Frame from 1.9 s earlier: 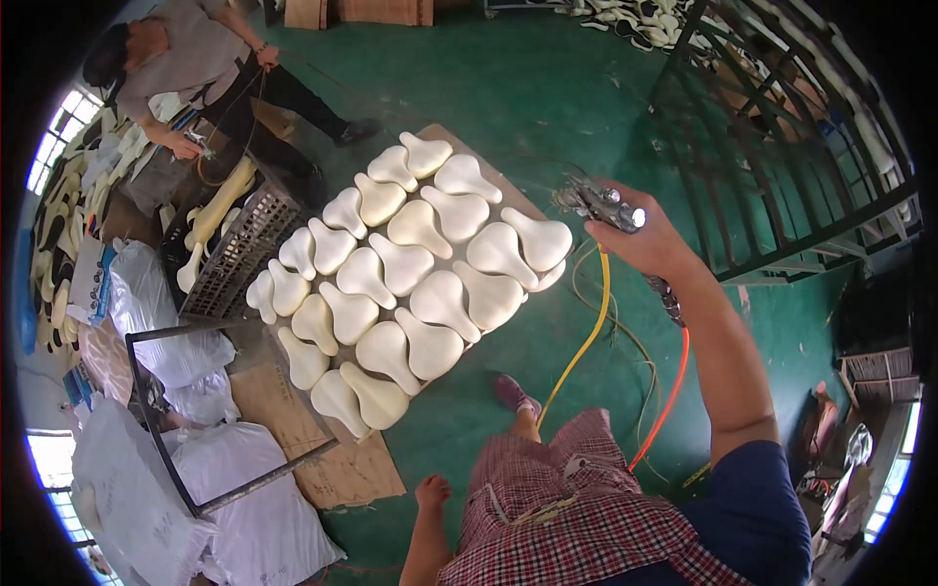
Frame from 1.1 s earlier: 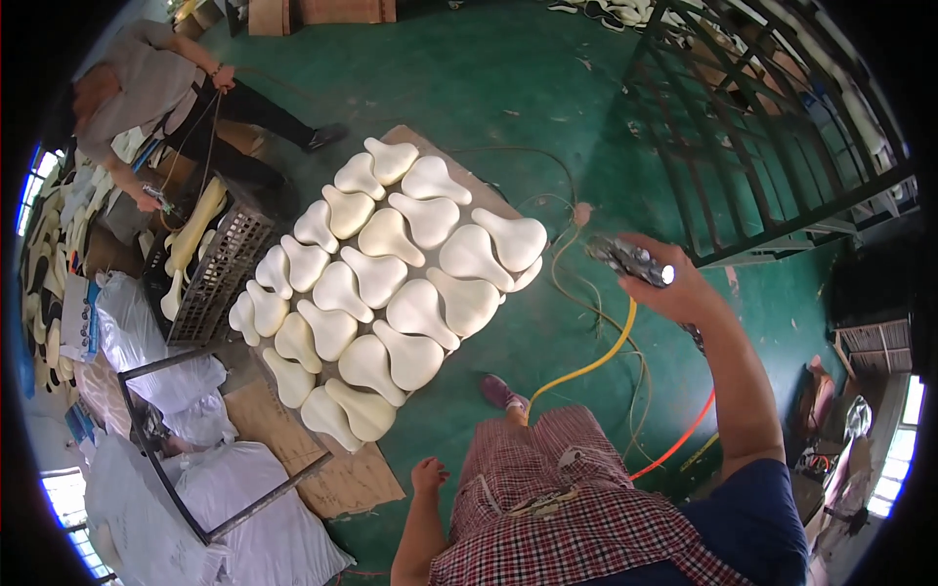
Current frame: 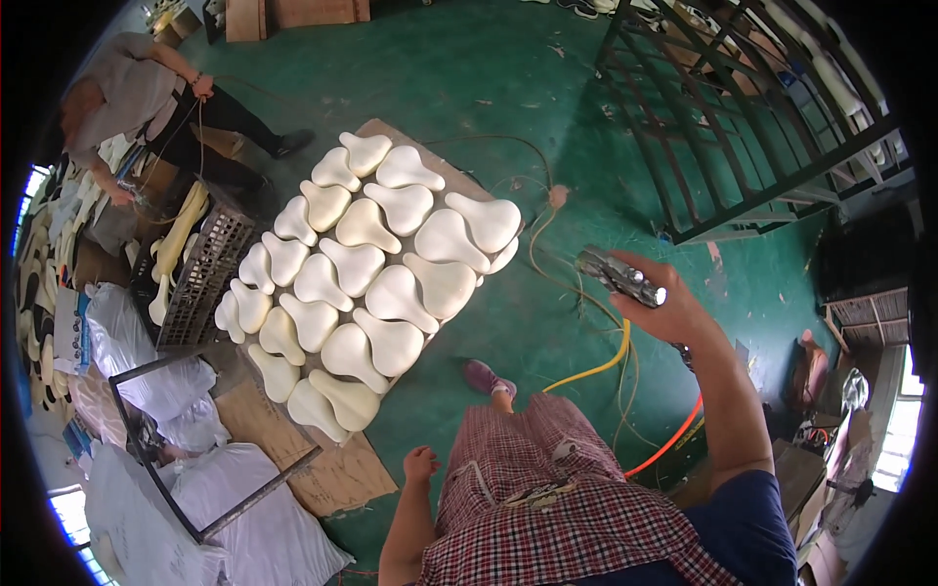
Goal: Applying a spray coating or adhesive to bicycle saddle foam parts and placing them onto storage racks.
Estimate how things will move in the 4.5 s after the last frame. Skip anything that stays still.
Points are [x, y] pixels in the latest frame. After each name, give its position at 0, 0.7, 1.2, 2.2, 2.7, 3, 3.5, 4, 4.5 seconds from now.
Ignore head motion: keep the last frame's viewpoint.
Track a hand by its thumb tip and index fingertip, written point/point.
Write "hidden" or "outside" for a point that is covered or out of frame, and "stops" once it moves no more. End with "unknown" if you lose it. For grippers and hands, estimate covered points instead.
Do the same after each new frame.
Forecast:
metal spray gun with hoses: [621, 275] [589, 316] [597, 324] [617, 320] [620, 372] [620, 365] [626, 352] [665, 335] [677, 364]
dark brown board of foam saddles: [359, 275] [359, 275] [359, 275] [359, 275] [363, 276] [359, 274] [352, 272] [351, 259] [355, 252]
left hand: [429, 450]/[430, 446] [427, 470]/[428, 466] [427, 472]/[428, 468] [449, 397]/[451, 398] [421, 361]/[421, 355] [413, 364]/[414, 355] [407, 367]/[410, 358] [390, 358]/[394, 347] [384, 361]/[386, 350]
right hand: [623, 302]/[618, 259] [588, 343]/[580, 295] [593, 351]/[589, 305] [609, 336]/[608, 332] [613, 377]/[613, 380] [615, 373]/[615, 375] [618, 362]/[620, 348] [661, 352]/[662, 327] [675, 375]/[678, 358]

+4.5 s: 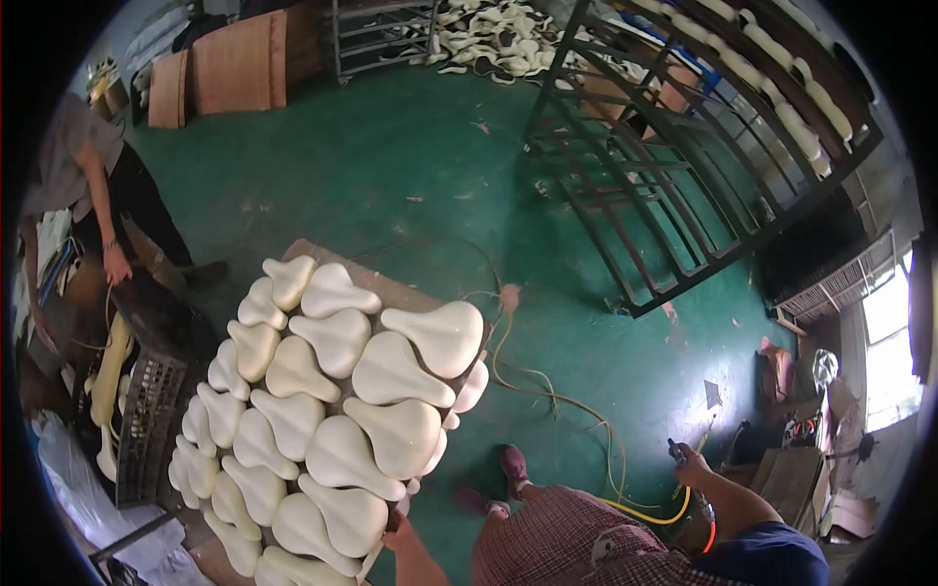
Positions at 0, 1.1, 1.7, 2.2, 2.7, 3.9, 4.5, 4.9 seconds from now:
metal spray gun with hoses: [679, 454] [657, 462] [664, 463] [670, 464] [685, 475] [617, 499] outside outside
dark brown board of foam saddles: [311, 418] hidden hidden hidden hidden [671, 97] stops
right hand: [679, 466]/[678, 448] [653, 478]/[657, 457] [659, 478]/[665, 455] [665, 475]/[669, 461] [677, 483]/[681, 474] [627, 518]/[608, 488] outside outside

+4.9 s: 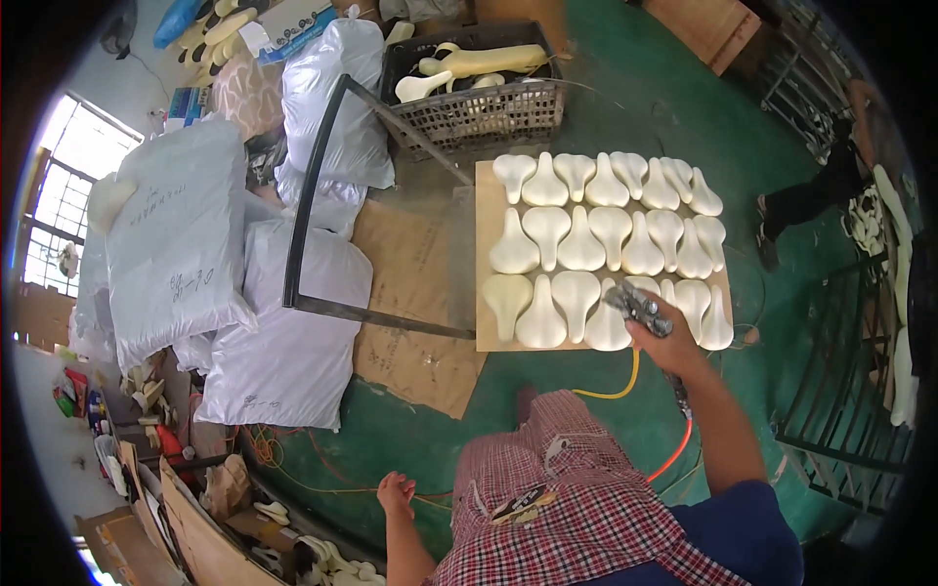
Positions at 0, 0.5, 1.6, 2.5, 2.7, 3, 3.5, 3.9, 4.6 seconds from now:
metal spray gun with hoses: [639, 308] [639, 331] [610, 446] [687, 388] [690, 394] [659, 452] [645, 478] [663, 458] [704, 388]
left hand: [395, 474]/[393, 473] [404, 463]/[406, 462] [398, 492]/[400, 490] [441, 505]/[442, 503] [442, 503]/[442, 501] [437, 509]/[438, 506] [428, 508]/[430, 506] [439, 497]/[440, 495] [447, 493]/[446, 490]
right hand: [632, 326]/[632, 294] [628, 353]/[632, 317] [593, 472]/[604, 437] [679, 407]/[687, 372] [680, 419]/[688, 384] [650, 473]/[657, 439] [635, 497]/[648, 466] [655, 473]/[666, 440] [694, 406]/[702, 376]

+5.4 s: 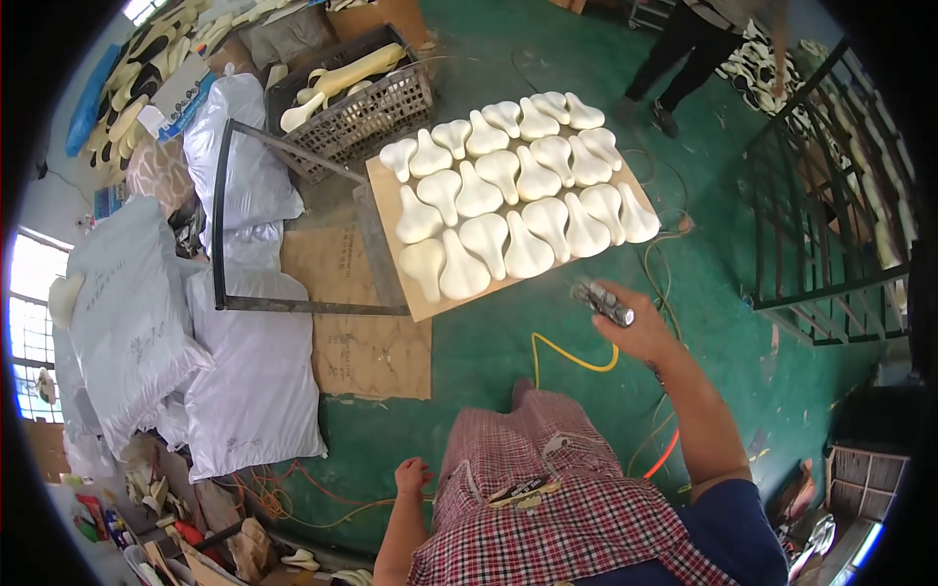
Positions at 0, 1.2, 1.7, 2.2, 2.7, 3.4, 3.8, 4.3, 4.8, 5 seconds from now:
metal spray gun with hoses: [604, 302] [620, 229] [639, 303] [642, 338] [678, 273] [686, 208] [700, 227] [705, 276] [710, 262] [713, 212]
left hand: [419, 460]/[420, 459] [428, 458]/[428, 457] [424, 450]/[426, 450] [423, 454]/[425, 453] [414, 457]/[417, 458] [473, 431]/[471, 431] stops
right hand: [600, 324]/[599, 288] [620, 246]/[617, 215] [637, 321]/[635, 286] [636, 358]/[641, 325] [671, 291]/[673, 263] [688, 223]/[682, 198] [699, 246]/[695, 221] [700, 295]/[698, 266] [706, 277]/[706, 249] [709, 229]/[709, 203]

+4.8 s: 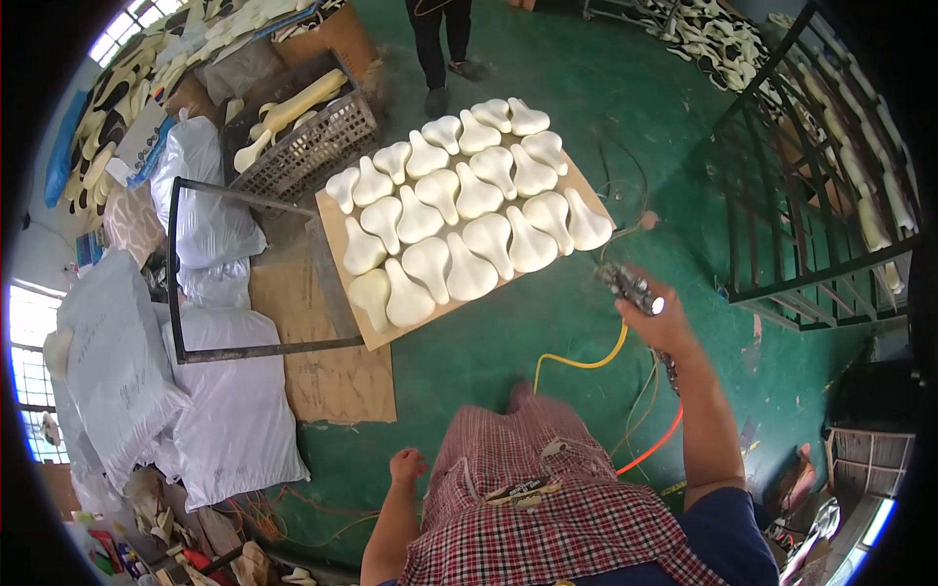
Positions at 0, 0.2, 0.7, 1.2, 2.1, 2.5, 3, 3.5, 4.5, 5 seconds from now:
metal spray gun with hoses: [632, 289] [633, 230] [630, 198] [659, 277] [663, 307] [664, 208] [660, 210] [673, 259] [710, 293] [713, 308]
left hand: [417, 450]/[419, 451] [417, 454]/[418, 453] [421, 459]/[421, 457] [423, 452]/[424, 451] [422, 444]/[424, 443] [425, 448]/[426, 447] [432, 439]/[431, 438] [437, 428]/[436, 427] [440, 431]/[438, 429] [443, 424]/[441, 424]
right hand: [625, 308]/[627, 274] [627, 251]/[628, 219] [623, 219]/[621, 190] [652, 299]/[652, 265] [659, 323]/[661, 290] [653, 223]/[657, 197] [654, 224]/[653, 198] [669, 268]/[668, 240] [701, 308]/[707, 280] [704, 324]/[711, 299]

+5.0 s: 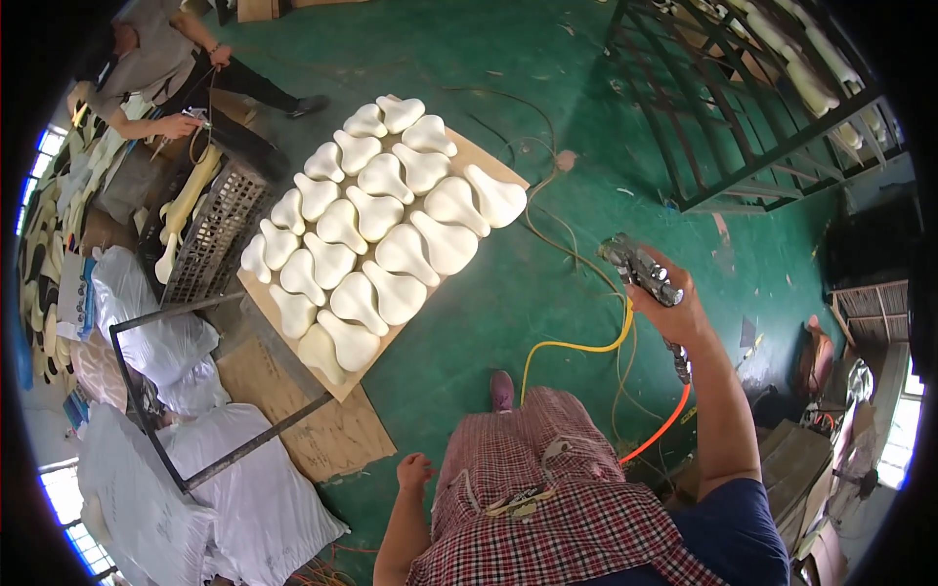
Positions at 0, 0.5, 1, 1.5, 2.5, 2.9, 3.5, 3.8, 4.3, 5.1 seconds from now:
metal spray gun with hoses: [642, 270] [618, 229] [590, 188] [511, 102] [589, 111] [631, 221] [609, 242] [595, 257] [592, 264] [621, 273]
light tan board of foam saddles: [366, 234] [366, 234] [366, 234] [366, 234] [366, 234] [366, 234] [366, 234] [366, 234] [406, 195] [388, 232]
left hand: [424, 455]/[424, 454] [424, 447]/[425, 446] [420, 436]/[420, 435] [406, 405]/[408, 404] [468, 354]/[466, 356] [504, 268]/[506, 273] [486, 227]/[497, 225] [489, 288]/[495, 287] [556, 227]/[559, 222] [430, 294]/[431, 283]

